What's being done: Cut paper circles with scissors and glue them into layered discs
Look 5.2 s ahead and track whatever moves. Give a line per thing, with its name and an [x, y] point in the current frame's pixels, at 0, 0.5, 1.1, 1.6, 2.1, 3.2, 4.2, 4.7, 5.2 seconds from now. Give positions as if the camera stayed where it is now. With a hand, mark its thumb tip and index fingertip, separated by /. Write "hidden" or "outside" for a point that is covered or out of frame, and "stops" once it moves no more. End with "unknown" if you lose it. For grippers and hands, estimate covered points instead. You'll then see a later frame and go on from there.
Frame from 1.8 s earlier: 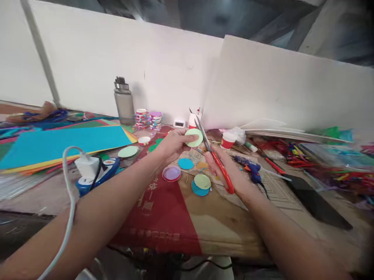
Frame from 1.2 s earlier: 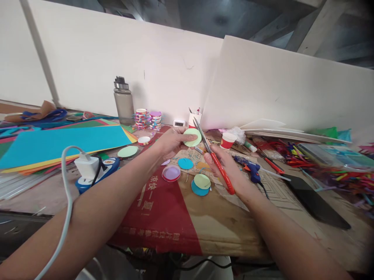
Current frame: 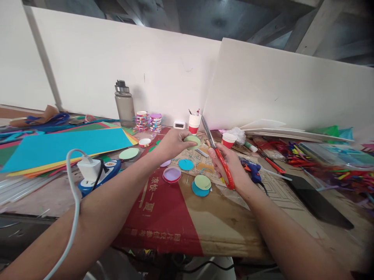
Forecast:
red-handled scissors: hidden hidden [228, 147] [215, 156] [214, 158] [212, 172] stops
light green paper circle: [192, 142] [196, 149] [204, 151] [190, 144] [190, 146] [195, 147] [197, 151] [198, 155] [198, 156]
light green paper circle: [203, 182] [203, 182] [203, 182] [203, 182] [203, 182] [203, 182] [208, 163] [207, 155] [195, 175]
blue paper circle: [200, 191] [200, 191] [200, 191] [200, 191] [200, 191] [200, 191] [201, 157] [202, 147] [197, 163]
left hand: [198, 144]/[188, 147] [204, 153]/[199, 154] [211, 149]/[206, 153] [197, 143]/[194, 142] [197, 144]/[195, 144] [201, 148]/[197, 150] [204, 151]/[199, 153] [211, 150]/[205, 154] [200, 172]/[198, 172]

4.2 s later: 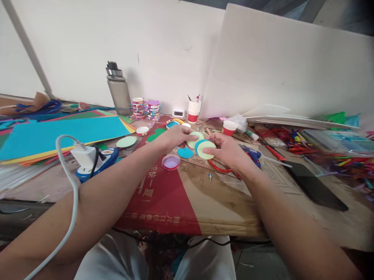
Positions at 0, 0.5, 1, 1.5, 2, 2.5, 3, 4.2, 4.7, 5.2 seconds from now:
light green paper circle: [195, 138] [197, 143] [197, 143] [197, 144] [202, 140] [201, 134] [189, 122] [211, 57] [179, 99] [185, 125]
light green paper circle: [206, 150] [206, 141] [193, 161] [188, 189] [189, 191] stops
blue paper circle: [199, 144] [201, 134] [196, 150] [197, 180] [188, 179] [188, 183] stops
left hand: [202, 138]/[198, 141] [210, 136]/[204, 142] [198, 158]/[196, 159] [195, 192]/[194, 185] [202, 180]/[194, 179] [201, 135]/[192, 139] [192, 120]/[184, 126] [206, 51]/[203, 78] [178, 97]/[181, 101] [190, 120]/[184, 123]
right hand: [201, 152]/[204, 145] [202, 143]/[204, 133] [188, 160]/[185, 155] [202, 141]/[200, 148] [209, 138]/[207, 146] [207, 134]/[206, 144] [198, 142]/[196, 145] unknown

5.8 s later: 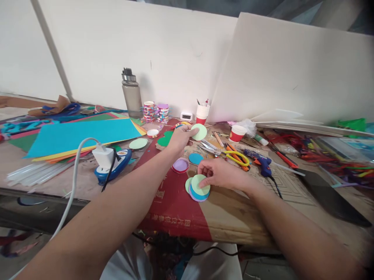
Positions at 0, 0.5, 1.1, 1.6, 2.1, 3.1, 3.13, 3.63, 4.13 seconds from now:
red-handled scissors: [215, 153] [215, 153] [215, 153] [215, 153] [215, 153] [215, 153] [215, 153] [223, 156] hidden
light green paper circle: [199, 132] [213, 139] [214, 141] [214, 141] [215, 141] [203, 131] [201, 130] [194, 127] [201, 129]
light green paper circle: [200, 184] [218, 140] hidden hidden hidden hidden hidden hidden hidden
left hand: [204, 128]/[198, 133] [212, 133]/[212, 136] [222, 142]/[217, 140] [222, 142]/[219, 142] [223, 141]/[220, 140] [209, 131]/[205, 131] [207, 129]/[203, 130] [199, 125]/[195, 126] [208, 129]/[203, 126]
right hand: [199, 186]/[201, 179] [219, 138]/[225, 141] [218, 141]/[219, 144] [216, 141]/[219, 144] [217, 140]/[220, 143] [219, 144]/[222, 144] [219, 148]/[222, 147] [223, 157]/[221, 144] unknown

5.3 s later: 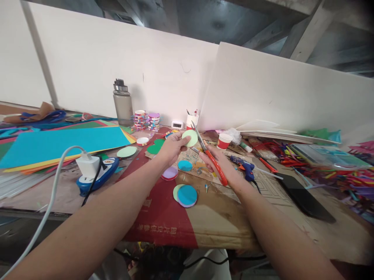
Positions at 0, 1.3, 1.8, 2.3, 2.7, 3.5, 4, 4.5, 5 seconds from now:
light green paper circle: [189, 138] [188, 138] [189, 137] [193, 144] [201, 156] [195, 143] [181, 132] [191, 139] [192, 139]
left hand: [195, 138]/[193, 137] [193, 138]/[192, 137] [194, 136]/[192, 137] [197, 143]/[196, 142] [206, 158]/[205, 152] [202, 142]/[198, 142] [189, 130]/[183, 130] [197, 136]/[193, 135] [200, 138]/[194, 137]
right hand: [198, 155]/[204, 159] [197, 156]/[205, 160] [198, 155]/[203, 159] [202, 149]/[204, 147] [202, 155]/[207, 147] [203, 150]/[206, 146] [193, 158]/[199, 161] [197, 152]/[201, 158] [196, 153]/[200, 156]

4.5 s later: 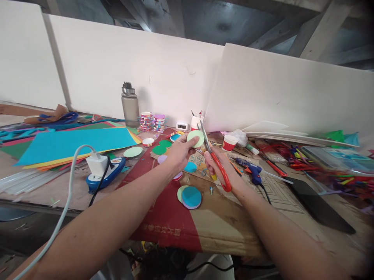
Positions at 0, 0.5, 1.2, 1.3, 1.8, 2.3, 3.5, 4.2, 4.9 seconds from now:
red-handled scissors: [213, 156] [214, 157] [215, 157] [215, 157] [215, 158] [214, 158] [213, 160] [219, 150] [229, 147]
light green paper circle: [196, 139] [197, 140] [198, 140] [198, 140] [196, 139] [194, 139] [192, 143] [199, 154] [206, 151]
left hand: [202, 137]/[198, 136] [205, 139]/[199, 137] [205, 139]/[200, 138] [205, 139]/[200, 137] [206, 139]/[201, 136] [203, 139]/[199, 137] [198, 147]/[195, 144] [203, 158]/[200, 157] [215, 150]/[212, 149]
right hand: [202, 153]/[205, 159] [201, 154]/[205, 157] [202, 154]/[204, 156] [203, 155]/[205, 157] [203, 154]/[207, 158] [203, 156]/[210, 161] [202, 158]/[211, 163] [206, 153]/[209, 149] [213, 147]/[222, 142]

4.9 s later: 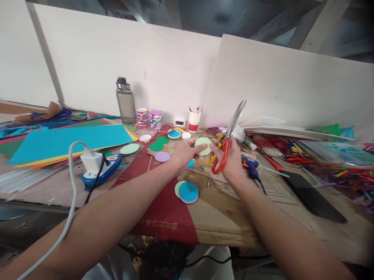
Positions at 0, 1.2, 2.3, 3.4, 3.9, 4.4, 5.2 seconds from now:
red-handled scissors: [226, 142] [208, 153] [209, 153] hidden [211, 153] stops
light green paper circle: [203, 146] [192, 134] [192, 134] [193, 135] [192, 134] [193, 135] [189, 138]
left hand: [212, 145]/[209, 145] [198, 131]/[192, 130] [198, 131]/[193, 130] [200, 134]/[195, 132] [200, 133]/[194, 132] [201, 135]/[196, 133] [195, 139]/[193, 137]
right hand: [210, 142]/[219, 137] [199, 152]/[197, 148] [199, 151]/[199, 152] unknown

